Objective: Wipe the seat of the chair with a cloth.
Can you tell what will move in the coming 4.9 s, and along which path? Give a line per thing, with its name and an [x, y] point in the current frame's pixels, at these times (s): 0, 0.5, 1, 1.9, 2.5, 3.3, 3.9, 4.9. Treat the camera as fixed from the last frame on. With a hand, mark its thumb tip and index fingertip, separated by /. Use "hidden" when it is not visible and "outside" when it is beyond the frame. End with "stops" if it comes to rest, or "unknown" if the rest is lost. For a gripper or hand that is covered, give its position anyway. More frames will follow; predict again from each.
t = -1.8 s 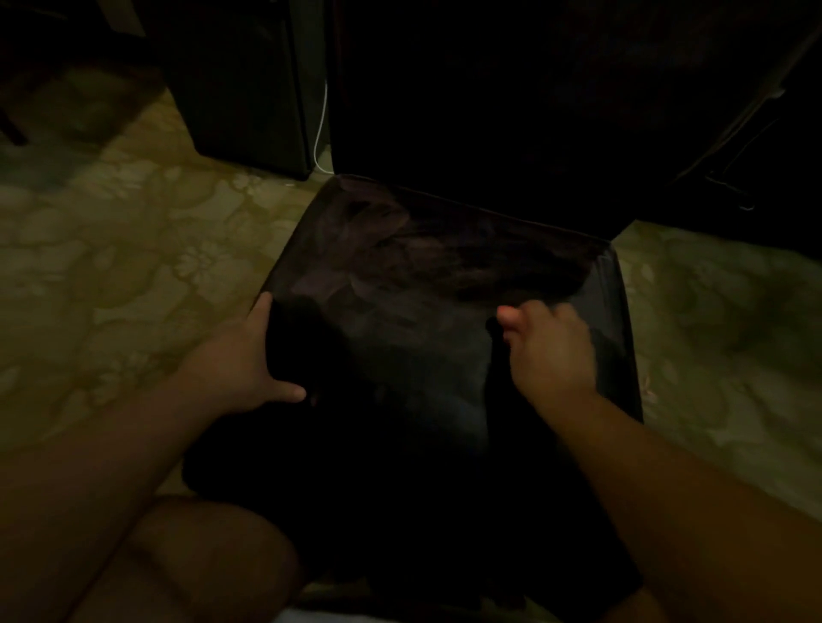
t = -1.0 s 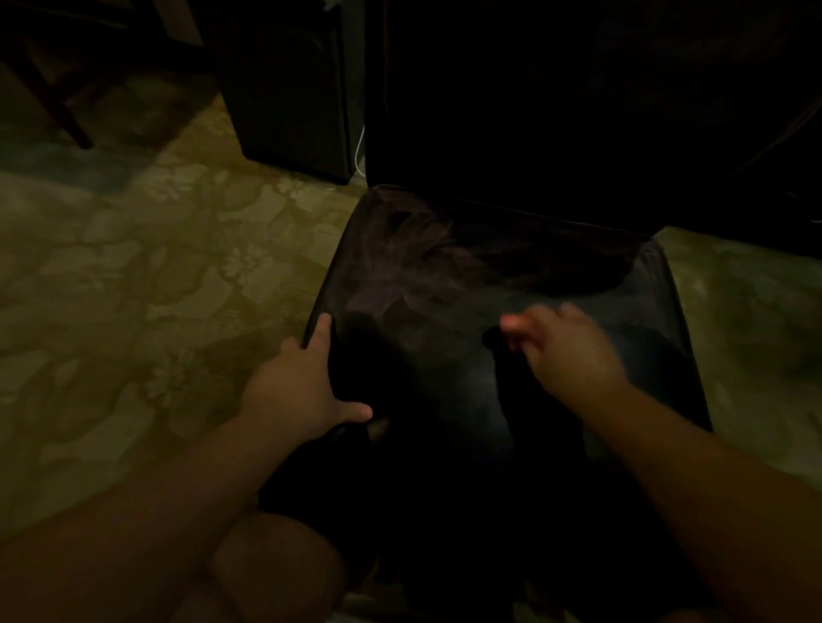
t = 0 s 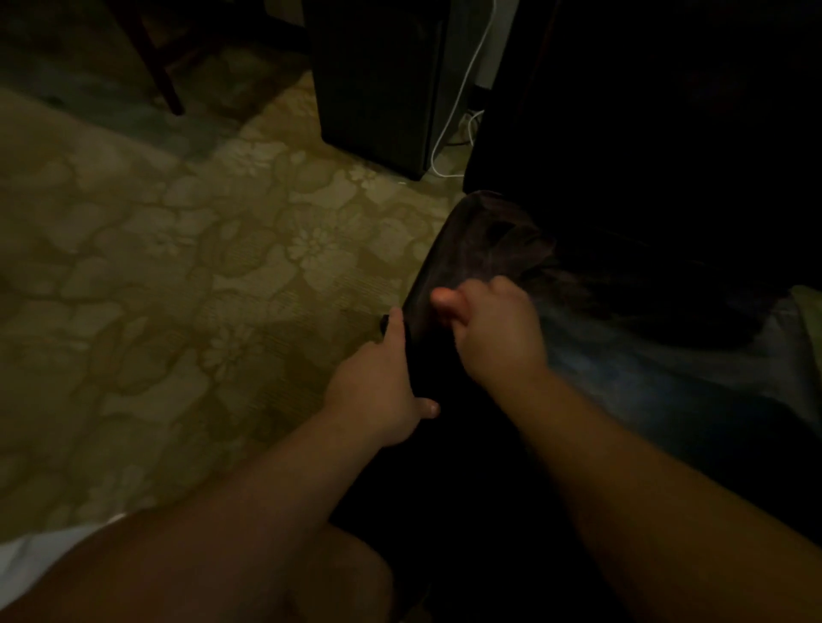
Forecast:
orange cloth: [446, 303] [408, 301] [650, 460] [752, 398] [744, 400] [618, 355] [554, 273] [401, 262]
black swivel chair: [610, 340] [614, 345] [630, 372] [620, 352] [614, 341] [611, 334] [604, 327] [610, 310]
left hand: [436, 406]/[391, 299] [422, 386]/[380, 310] [466, 392]/[476, 303] [671, 475]/[677, 421] [682, 475]/[692, 422] [491, 347]/[414, 282] [482, 344]/[407, 281] [481, 351]/[396, 281]
right hand: [453, 326]/[451, 313] [417, 315]/[422, 306] [649, 485]/[654, 447] [732, 407]/[777, 407] [729, 419]/[768, 406] [609, 372]/[627, 359] [543, 287]/[567, 280] [395, 272]/[402, 260]

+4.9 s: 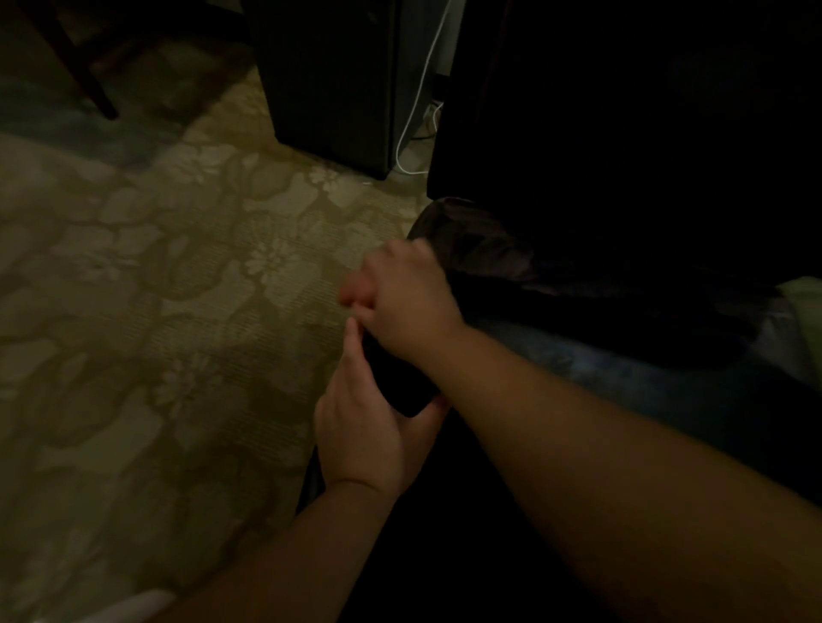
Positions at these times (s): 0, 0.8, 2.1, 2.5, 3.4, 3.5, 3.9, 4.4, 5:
orange cloth: [356, 290] [739, 449] [698, 297] [610, 268] [460, 239] [419, 244] [423, 230] [554, 286] outside
black swivel chair: [597, 340] [608, 368] [600, 337] [597, 331] [587, 323] [585, 327] [583, 323] [599, 338] [637, 385]
left hand: [454, 394]/[350, 316] [538, 396]/[523, 342] [573, 397]/[569, 343] [574, 397]/[568, 346] [580, 398]/[573, 353] [582, 398]/[571, 366] [579, 397]/[571, 356] [577, 397]/[575, 348] [588, 383]/[591, 336]
right hand: [350, 303]/[357, 288] [723, 480]/[743, 430] [686, 291]/[672, 283] [606, 277]/[611, 264] [452, 250]/[453, 224] [413, 252]/[411, 224] [417, 244]/[417, 212] [553, 306]/[553, 285] outside

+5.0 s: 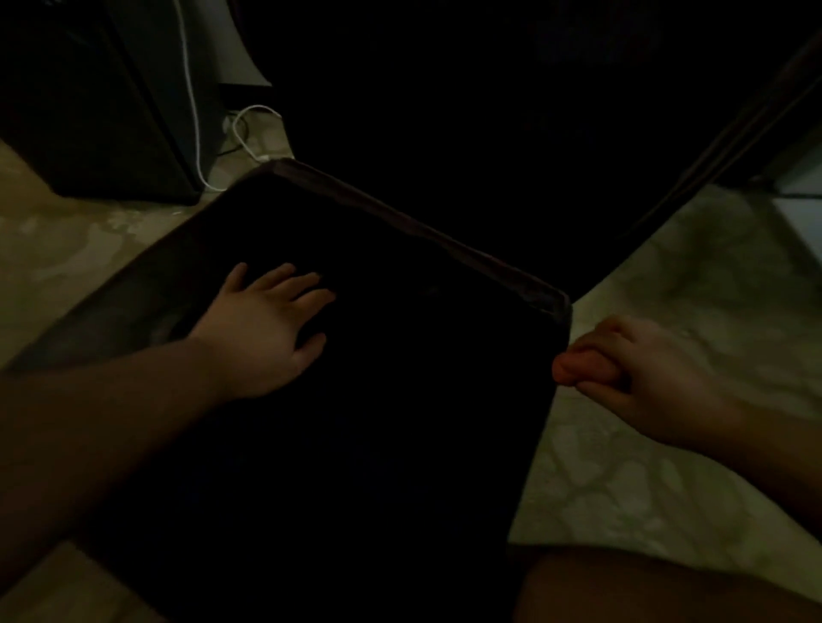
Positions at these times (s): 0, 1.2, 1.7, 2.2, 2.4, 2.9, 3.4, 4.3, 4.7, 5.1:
orange cloth: [584, 367] [512, 323] [487, 357] [465, 331] [496, 368] [461, 339] [435, 315] [329, 218] [364, 258] [276, 178]
black swivel chair: [379, 321] [392, 322] [398, 355] [394, 345] [400, 349] [394, 334] [394, 332] [382, 322] [389, 315] [385, 309]
left hand: [324, 335]/[333, 292] [428, 403]/[429, 332] [442, 461]/[440, 383] [319, 332]/[313, 273] [300, 324]/[295, 265] [301, 319]/[297, 263] [302, 320]/[296, 264] [300, 315]/[290, 259] stops
right hand: [579, 390]/[573, 352] [514, 342]/[503, 324] [491, 378]/[482, 352] [467, 352]/[458, 329] [499, 391]/[485, 365] [472, 361]/[448, 335] [445, 336]/[423, 315] [332, 228]/[327, 207] [372, 275]/[364, 253] [280, 184]/[276, 162]

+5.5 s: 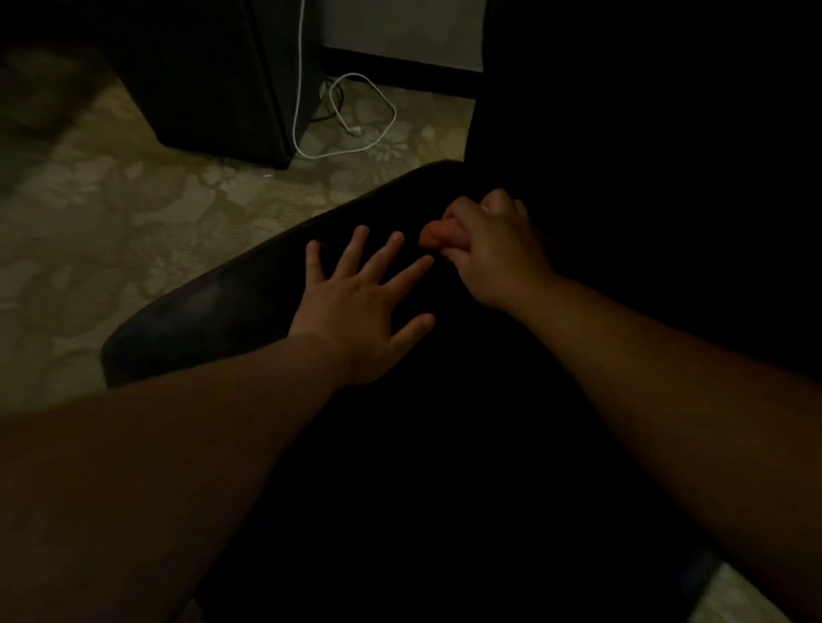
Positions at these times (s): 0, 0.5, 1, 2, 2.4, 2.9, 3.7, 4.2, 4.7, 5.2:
orange cloth: [443, 234] [561, 399] outside [719, 597] [698, 575] [761, 482] [741, 413] [758, 416] [758, 428] [744, 410]
black swivel chair: [507, 334] [521, 385] [521, 385] [521, 385] [521, 385] [519, 374] [505, 355] [517, 349] stops
left hand: [432, 313]/[430, 252] [491, 416]/[471, 342] outside/[745, 601] [759, 476]/[706, 458] [708, 427]/[673, 428] [599, 455]/[580, 396] [594, 417]/[602, 356] [595, 424]/[602, 364] [597, 431]/[603, 372] [601, 429]/[606, 365]
right hand: [439, 248]/[447, 225] [537, 387]/[551, 404] outside [718, 587]/[750, 537] [710, 531]/[697, 496] [728, 498]/[739, 496] [725, 413]/[719, 385] [750, 414]/[747, 430] [750, 413]/[756, 448] [738, 406]/[746, 428]

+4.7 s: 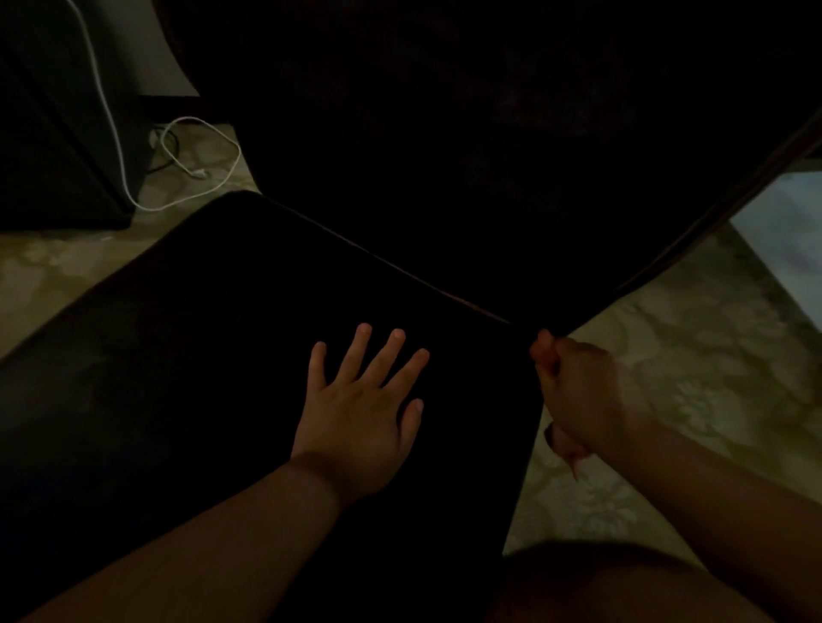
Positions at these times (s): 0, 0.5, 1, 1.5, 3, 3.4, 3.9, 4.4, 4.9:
orange cloth: [546, 353] [540, 342] [524, 336] [547, 345] [497, 324] [494, 324] [457, 301] [418, 279] [416, 270]
left hand: [418, 397]/[421, 345] [420, 394]/[420, 339] [319, 332]/[314, 276] [323, 333]/[319, 279] [322, 330]/[316, 277] [323, 332]/[319, 278] [320, 330]/[312, 276] stops
right hand: [538, 343]/[549, 369] [533, 340]/[547, 356] [531, 368]/[525, 351] [539, 337]/[545, 365] [511, 333]/[507, 326] [500, 345]/[492, 336] [469, 314]/[465, 304] [431, 292]/[431, 286] [428, 288]/[425, 283]

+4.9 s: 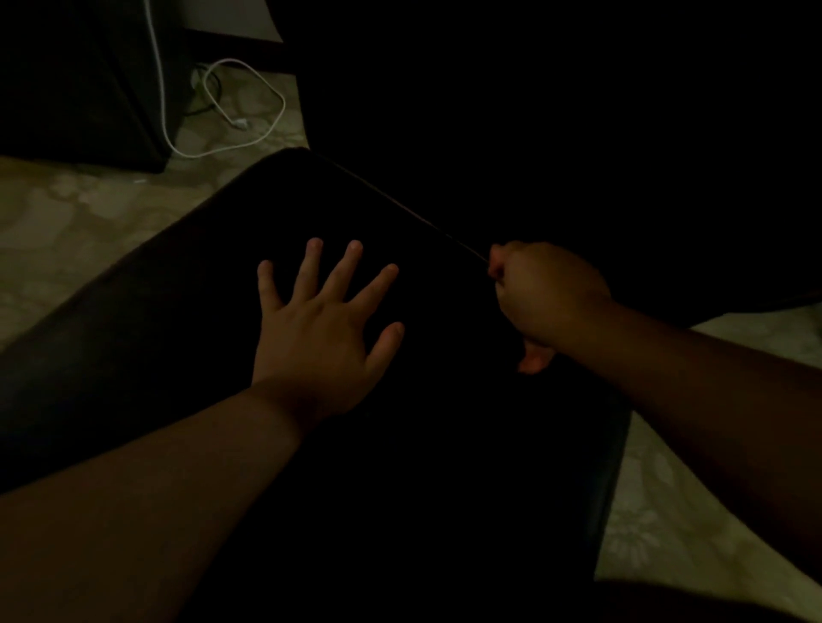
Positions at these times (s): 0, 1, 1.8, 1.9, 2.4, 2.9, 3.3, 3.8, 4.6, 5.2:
orange cloth: [498, 265] [510, 334] [411, 273] [430, 277] [377, 241] [322, 206] [412, 259] [293, 215] [464, 298] [418, 314]
black swivel chair: [411, 334] [412, 325] [414, 316] [419, 318] [406, 310] [389, 300] [404, 303] [394, 302] [393, 327] [322, 323]
left hand: [396, 319]/[390, 256] [401, 317]/[394, 252] [320, 266]/[323, 219] [273, 252]/[271, 195] [264, 251]/[258, 194] [263, 255]/[256, 195] [267, 252]/[262, 191] [263, 253]/[260, 196] [232, 286]/[208, 229] [220, 443]/[143, 377]
right hand: [510, 286]/[505, 280] [479, 256]/[472, 261] [379, 210]/[384, 211] [396, 215]/[405, 221] [340, 176]/[346, 183] [279, 141]/[287, 142] [380, 203]/[383, 207] [245, 136]/[253, 143] [465, 329]/[455, 281] [411, 331]/[432, 298]

